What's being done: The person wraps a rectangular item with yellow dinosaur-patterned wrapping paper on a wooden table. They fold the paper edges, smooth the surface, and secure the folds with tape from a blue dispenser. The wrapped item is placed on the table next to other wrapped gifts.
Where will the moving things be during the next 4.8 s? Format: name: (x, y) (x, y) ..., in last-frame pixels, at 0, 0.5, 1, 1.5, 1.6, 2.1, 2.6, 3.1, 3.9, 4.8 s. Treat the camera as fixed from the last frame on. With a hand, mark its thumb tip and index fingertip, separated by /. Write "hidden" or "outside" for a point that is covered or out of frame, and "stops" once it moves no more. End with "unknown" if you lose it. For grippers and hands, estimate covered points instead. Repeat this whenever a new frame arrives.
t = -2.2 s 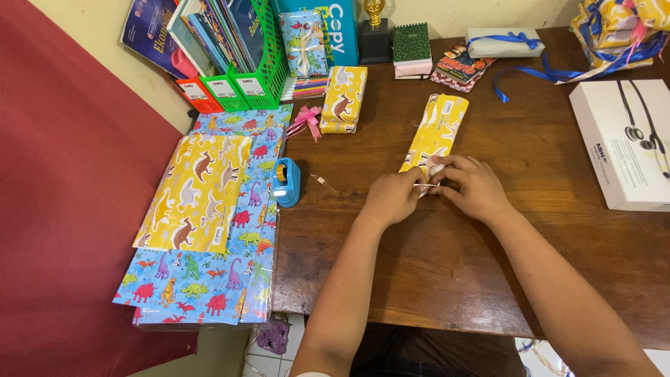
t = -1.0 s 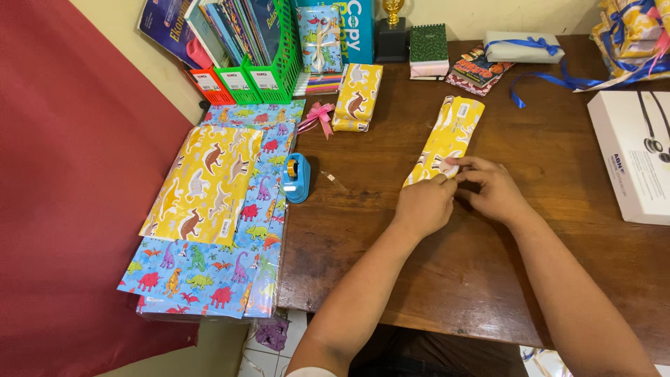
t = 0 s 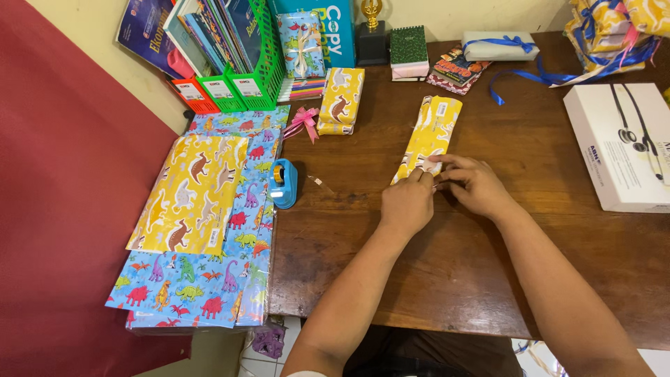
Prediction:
left hand: (431, 190)/(425, 185) (432, 188)/(426, 184) (433, 184)/(426, 182) (435, 196)/(430, 191) (435, 196)/(430, 192) (425, 190)/(425, 186) (436, 191)/(431, 183) (428, 187)/(428, 184) (426, 198)/(426, 191) (425, 211)/(413, 204)
right hand: (451, 189)/(440, 181) (444, 186)/(443, 181) (442, 189)/(434, 169) (446, 188)/(430, 169) (446, 187)/(430, 169) (440, 187)/(434, 174) (443, 191)/(433, 172) (443, 191)/(433, 169) (444, 190)/(429, 168) (441, 190)/(437, 185)

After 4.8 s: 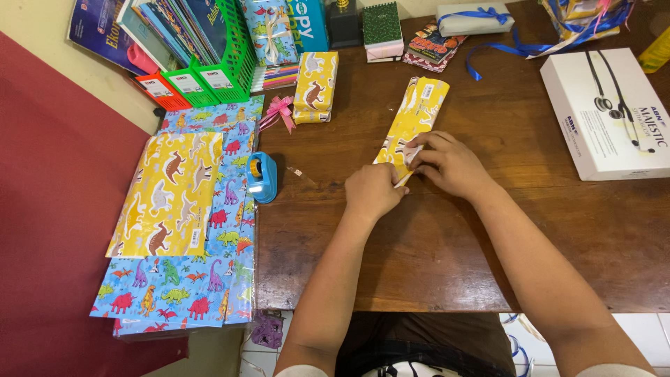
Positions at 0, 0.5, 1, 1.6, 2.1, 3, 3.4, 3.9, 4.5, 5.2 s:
left hand: (405, 193)/(393, 187) (417, 186)/(405, 171) (411, 180)/(404, 172) (408, 171)/(402, 171) (409, 173)/(400, 171) (407, 174)/(399, 171) (408, 174)/(400, 171) (397, 173)/(398, 171) (410, 176)/(405, 172) (406, 173)/(401, 172)
right hand: (420, 171)/(415, 166) (427, 170)/(420, 164) (427, 172)/(418, 166) (423, 169)/(406, 153) (418, 173)/(407, 152) (417, 174)/(409, 143) (415, 173)/(410, 143) (412, 172)/(409, 143) (417, 169)/(408, 145) (419, 173)/(414, 161)

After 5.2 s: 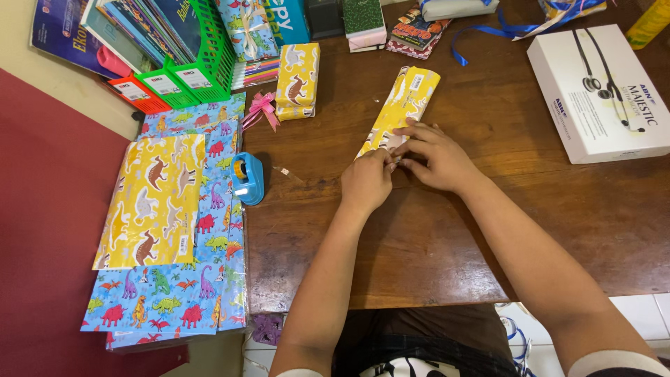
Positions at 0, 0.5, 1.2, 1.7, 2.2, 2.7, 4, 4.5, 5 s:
long parcel in yellow dinosaur wrapping paper: (399, 113) (398, 114) (399, 118) (398, 120) (400, 120) (398, 119) (399, 125) stops
left hand: (392, 165)/(387, 165) (385, 165)/(386, 161) (398, 169)/(388, 172) (394, 166)/(385, 167) (398, 165)/(386, 166) (394, 167)/(391, 165) (379, 150)/(364, 150) (392, 166)/(371, 162) (380, 149)/(373, 160)
right hand: (405, 165)/(399, 154) (401, 164)/(394, 140) (409, 164)/(398, 148) (407, 169)/(397, 149) (403, 162)/(400, 148) (409, 165)/(397, 149) (408, 165)/(402, 150) stops

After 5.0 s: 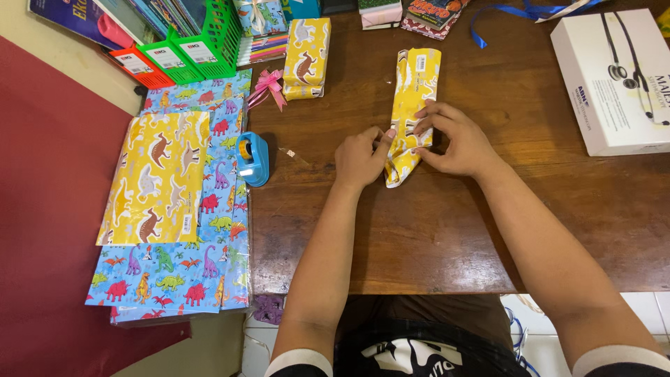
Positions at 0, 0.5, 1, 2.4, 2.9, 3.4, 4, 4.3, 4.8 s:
long parcel in yellow dinosaur wrapping paper: (412, 109) (415, 107) (415, 107) (416, 106) (420, 105) (425, 103) (429, 101) stops
left hand: (393, 131)/(384, 143) (397, 134)/(385, 134) (401, 146)/(382, 135) (401, 148)/(384, 135) (397, 146)/(385, 132) (397, 153)/(376, 153) (396, 148)/(382, 147) (395, 141)/(384, 144) (397, 141)/(385, 143)
right hand: (418, 153)/(419, 135) (417, 152)/(418, 134) (417, 153)/(411, 136) (410, 152)/(413, 135) (409, 151)/(408, 123) (409, 149)/(406, 120) (411, 146)/(410, 120) stops

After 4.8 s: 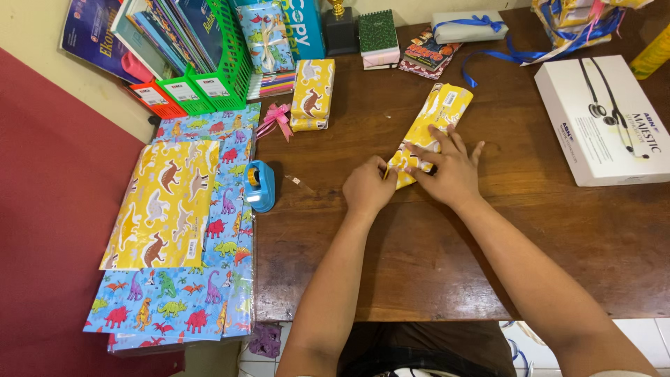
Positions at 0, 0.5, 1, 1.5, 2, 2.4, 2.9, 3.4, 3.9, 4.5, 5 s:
left hand: (395, 170)/(384, 172) (393, 168)/(386, 168) (394, 167)/(387, 168) (392, 172)/(384, 176) (392, 172)/(383, 169) (395, 174)/(393, 173) (398, 169)/(392, 168) (398, 171)/(395, 169) (400, 171)/(395, 165) (408, 179)/(398, 175) (407, 181)/(400, 168)

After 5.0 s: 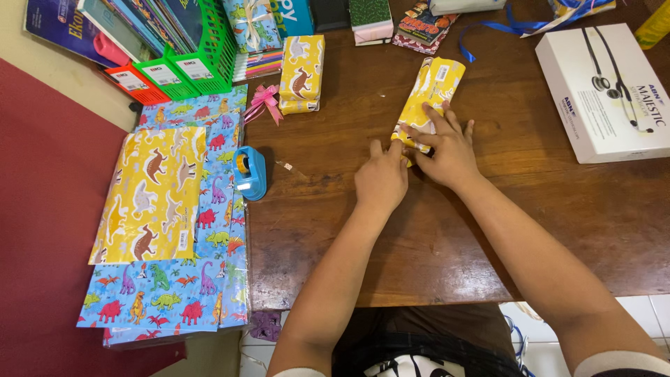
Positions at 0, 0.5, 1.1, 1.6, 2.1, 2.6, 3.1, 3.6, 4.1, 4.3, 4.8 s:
left hand: (405, 162)/(398, 148) (406, 164)/(400, 150) (393, 154)/(397, 151) (398, 158)/(401, 153) (395, 158)/(406, 150) (394, 165)/(403, 154) (396, 162)/(405, 154) (398, 159)/(405, 152) (405, 161)/(391, 158) stops
right hand: (415, 157)/(401, 129) (412, 156)/(401, 128) (407, 156)/(404, 132) (410, 158)/(402, 131) (415, 155)/(405, 131) (410, 157)/(404, 132) (406, 169)/(404, 132) (410, 174)/(404, 131) (413, 151)/(402, 131) (408, 157)/(404, 133) (407, 158)/(403, 132)

